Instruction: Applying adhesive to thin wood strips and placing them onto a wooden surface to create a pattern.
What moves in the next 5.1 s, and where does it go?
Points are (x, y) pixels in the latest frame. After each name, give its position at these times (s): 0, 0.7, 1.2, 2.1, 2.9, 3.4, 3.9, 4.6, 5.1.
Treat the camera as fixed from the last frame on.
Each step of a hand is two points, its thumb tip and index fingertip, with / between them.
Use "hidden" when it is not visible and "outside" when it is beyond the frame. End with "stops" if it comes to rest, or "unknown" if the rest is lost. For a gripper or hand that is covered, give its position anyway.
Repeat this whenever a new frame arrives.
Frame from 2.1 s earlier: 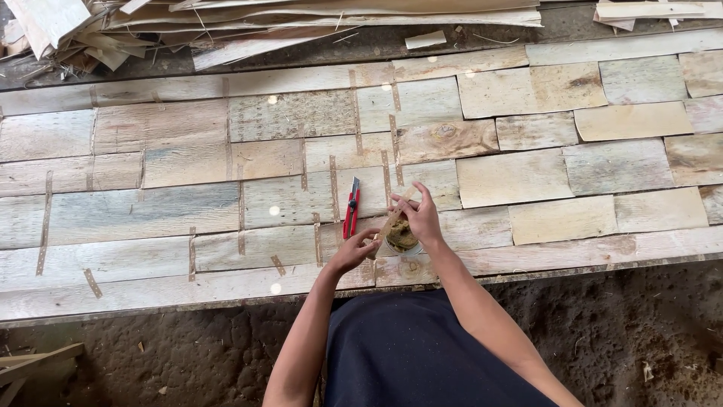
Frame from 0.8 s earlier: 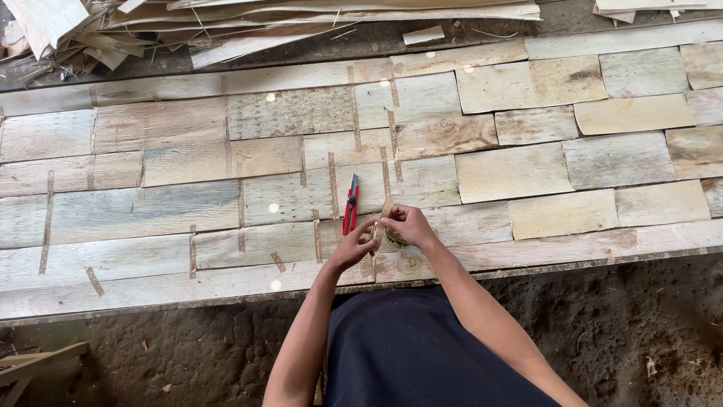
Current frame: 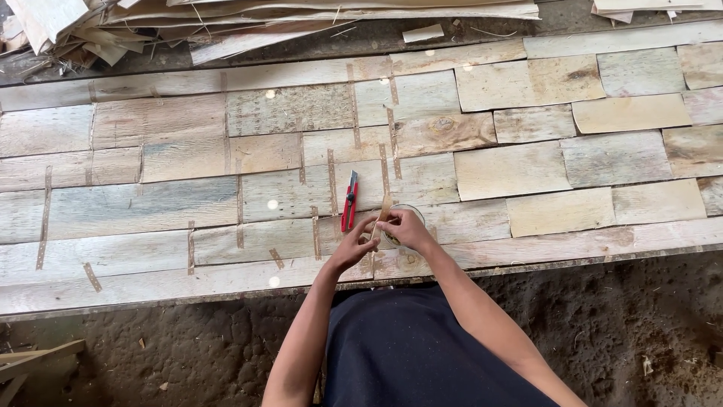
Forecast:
brown perforated tape strip: (385, 208) (383, 212) (384, 213) (389, 207) (386, 200) (386, 203) (387, 200) (399, 196) (365, 221)
roll of brown tape: (367, 237) (367, 239) (369, 236) (369, 234) hidden hidden (372, 235) (334, 232) (327, 230)
left hand: (379, 241)/(378, 217) (379, 241)/(378, 226) (380, 236)/(382, 223) (379, 234)/(380, 219) (379, 222)/(382, 219) (381, 222)/(382, 220) (380, 220)/(389, 224) (345, 238)/(330, 219) (352, 202)/(365, 197)
right hand: (376, 227)/(378, 224) (377, 233)/(378, 227) (379, 235)/(378, 228) (378, 228)/(380, 224) (379, 224)/(377, 216) (378, 224)/(378, 216) (378, 220)/(382, 211) (394, 211)/(396, 206) (373, 232)/(370, 227)

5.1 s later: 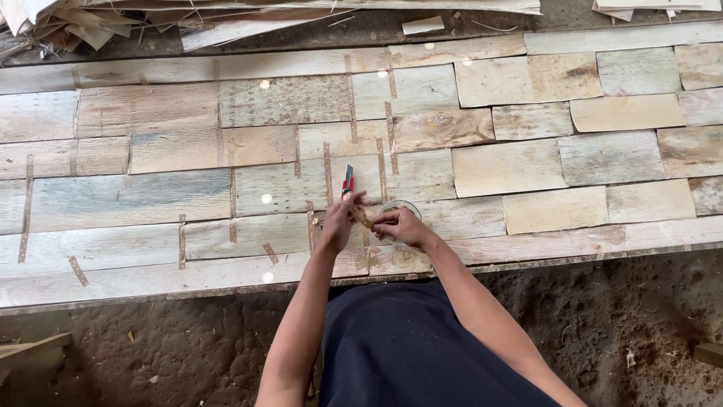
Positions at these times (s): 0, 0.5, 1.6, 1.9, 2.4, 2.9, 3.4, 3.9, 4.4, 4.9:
brown perforated tape strip: (363, 217) (358, 205) (389, 207) (376, 201) (374, 201) (373, 200) (372, 196) (371, 198) (374, 199) (379, 203)
left hand: (350, 198)/(363, 193) (326, 186)/(329, 180) (392, 237)/(400, 220) (398, 245)/(404, 216) (400, 247)/(399, 214) (404, 246)/(397, 210) (406, 244)/(393, 205) (406, 244)/(391, 206) (406, 249)/(396, 212) (401, 248)/(392, 208)
right hand: (371, 228)/(368, 223) (399, 220)/(398, 214) (404, 223)/(406, 223) (407, 222)/(406, 221) (404, 224)/(404, 233) (402, 222)/(403, 229) (402, 223)/(401, 227) (398, 222)/(401, 227) (405, 222)/(407, 225) (406, 227)/(407, 228)

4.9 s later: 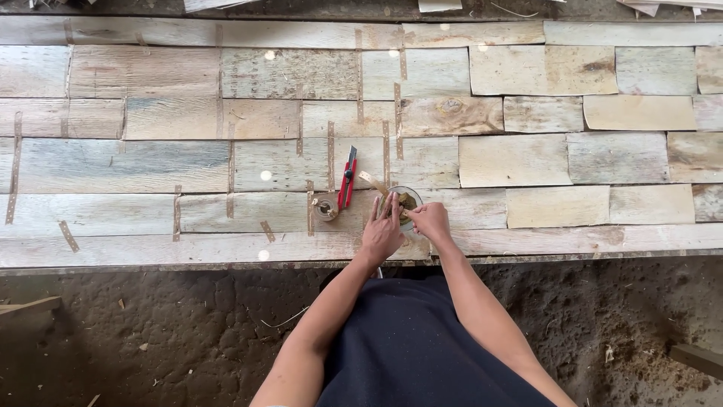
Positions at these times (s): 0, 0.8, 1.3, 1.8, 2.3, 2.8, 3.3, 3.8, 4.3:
brown perforated tape strip: (383, 190) (408, 210) (427, 211) (436, 207) (473, 182) (474, 170) (457, 185) (471, 187) (500, 176)
clear plastic tub with sponge: (402, 208) (402, 208) (402, 208) (402, 208) (402, 208) (377, 208) stops
left hand: (402, 237)/(396, 196) (402, 236)/(401, 192) (412, 236)/(402, 194) (414, 236)/(400, 195) (398, 232)/(401, 230) (402, 234)/(392, 219) (454, 184)/(458, 176) (465, 189)/(466, 169) (490, 182)/(485, 162)
right hand: (409, 216)/(410, 217) (429, 216)/(432, 217) (447, 211)/(451, 211) (466, 206)/(469, 205) (491, 184)/(489, 184) (481, 152)/(475, 176) (457, 156)/(458, 187) (476, 164)/(485, 186) (509, 155)/(509, 164)

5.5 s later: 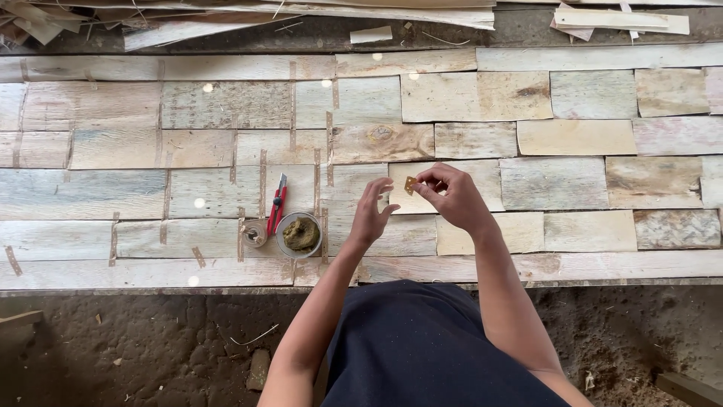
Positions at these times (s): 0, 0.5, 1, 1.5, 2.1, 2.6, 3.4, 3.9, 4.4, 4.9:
brown perforated tape strip: (408, 187) (408, 192) (408, 194) (406, 193) (393, 182) stops
left hand: (399, 205)/(392, 182) (401, 206)/(400, 183) (398, 211)/(400, 189) (395, 217)/(398, 194) (389, 234)/(382, 205) (395, 227)/(385, 209) stops
right hand: (414, 187)/(413, 185) (412, 191)/(413, 191) (413, 191)/(414, 191) (417, 184)/(416, 181) (397, 144)/(398, 142) (396, 149)/(396, 148) (392, 151)/(393, 149) (393, 152)/(393, 149) (393, 152)/(394, 149) (392, 145)/(395, 145)

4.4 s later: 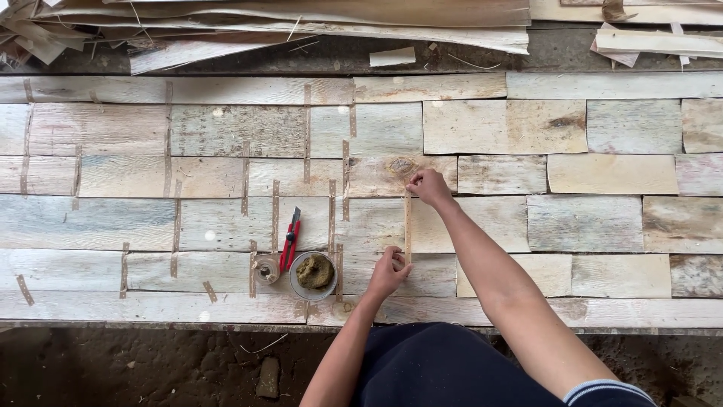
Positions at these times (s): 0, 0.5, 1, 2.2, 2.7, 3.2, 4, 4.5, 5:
left hand: (411, 267)/(400, 252) (411, 267)/(400, 251) (403, 261)/(400, 254) (399, 259)/(398, 254) (389, 256)/(391, 255) (389, 218)/(404, 199) (386, 210)/(404, 194) (388, 213)/(404, 200) (387, 216)/(403, 204)
right hand: (407, 188)/(408, 185) (407, 181)/(410, 182) (411, 230)/(412, 234) (408, 280)/(407, 278) (408, 279)/(406, 279) (406, 277)/(406, 277) stops

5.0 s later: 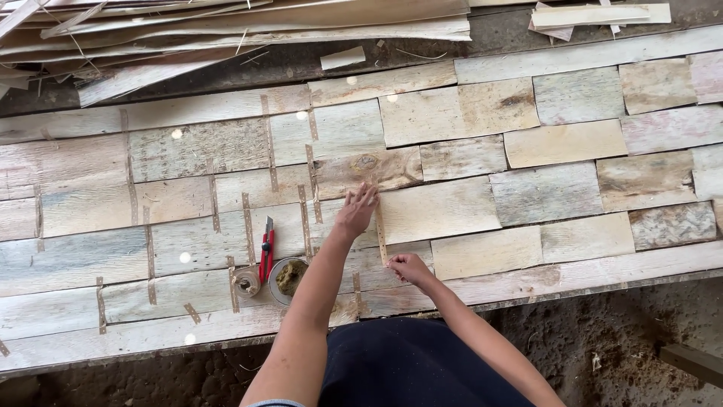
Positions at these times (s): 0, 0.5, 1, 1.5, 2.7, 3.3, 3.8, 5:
left hand: (364, 214)/(378, 200) (364, 217)/(379, 205) (363, 222)/(380, 208) (366, 230)/(381, 216) (368, 252)/(385, 234) (367, 258)/(385, 241) (375, 258)/(387, 243) (378, 259)/(386, 244)

